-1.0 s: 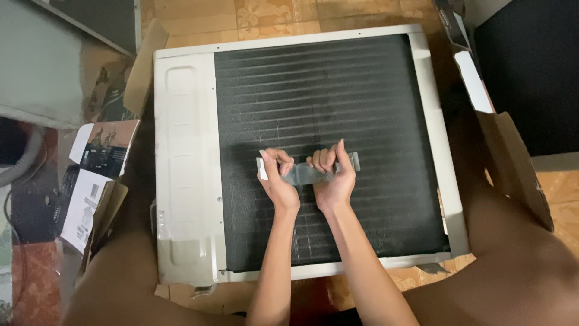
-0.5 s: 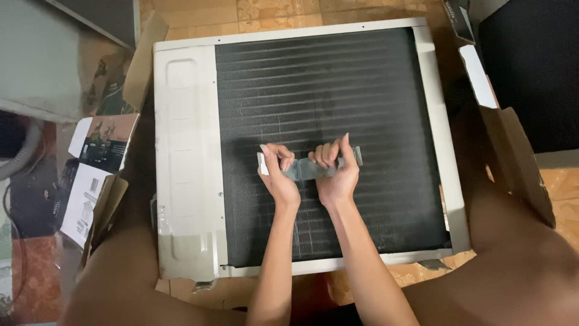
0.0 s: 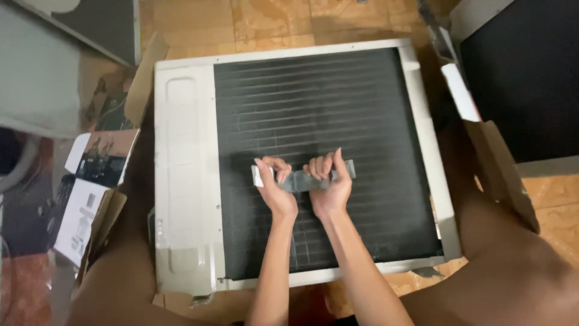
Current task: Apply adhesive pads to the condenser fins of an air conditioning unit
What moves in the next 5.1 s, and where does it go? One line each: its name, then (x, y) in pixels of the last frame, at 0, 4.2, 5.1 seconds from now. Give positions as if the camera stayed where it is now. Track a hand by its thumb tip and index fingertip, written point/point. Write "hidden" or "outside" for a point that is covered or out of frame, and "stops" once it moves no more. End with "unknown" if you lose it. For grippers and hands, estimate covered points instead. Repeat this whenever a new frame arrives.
flat gray adhesive pad strip: (324, 177) (360, 164) (359, 164)
left hand: (255, 158)/(283, 172) (176, 301)/(169, 290) (292, 163)/(296, 164)
right hand: (342, 147)/(329, 173) (346, 155)/(350, 146) (364, 144)/(346, 141)

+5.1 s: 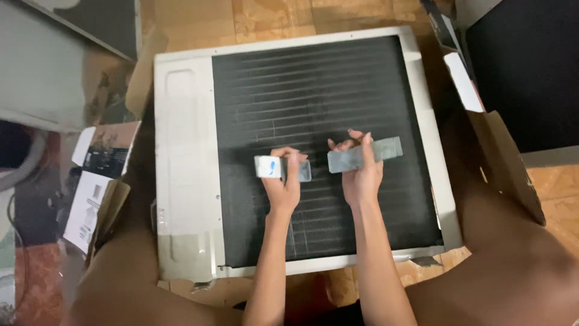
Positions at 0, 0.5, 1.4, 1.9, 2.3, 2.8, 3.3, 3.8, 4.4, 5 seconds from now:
bent gray adhesive pad with white and blue end: (281, 168) (294, 164) (295, 166) (294, 166) (295, 165) (298, 163) (302, 163) (305, 163) (299, 161) (287, 160)
flat gray adhesive pad strip: (365, 155) (363, 148) (348, 161) (347, 160) (347, 160) (351, 157) (351, 157) (354, 159) (357, 158) (358, 157)
left hand: (297, 154)/(301, 155) (317, 156)/(311, 159) (318, 157)/(310, 159) (317, 159)/(309, 158) (321, 162)/(309, 158) (322, 158)/(312, 152) (333, 175)/(314, 156) (335, 181)/(314, 152) (330, 173)/(312, 148) (312, 153)/(305, 147)
right hand: (370, 135)/(352, 131) (414, 147)/(362, 137) (393, 143)/(355, 156) (393, 143)/(356, 156) (393, 141)/(356, 155) (397, 137)/(359, 152) (395, 140)/(359, 153) (401, 142)/(362, 152) (404, 142)/(368, 152) (405, 140)/(370, 149)

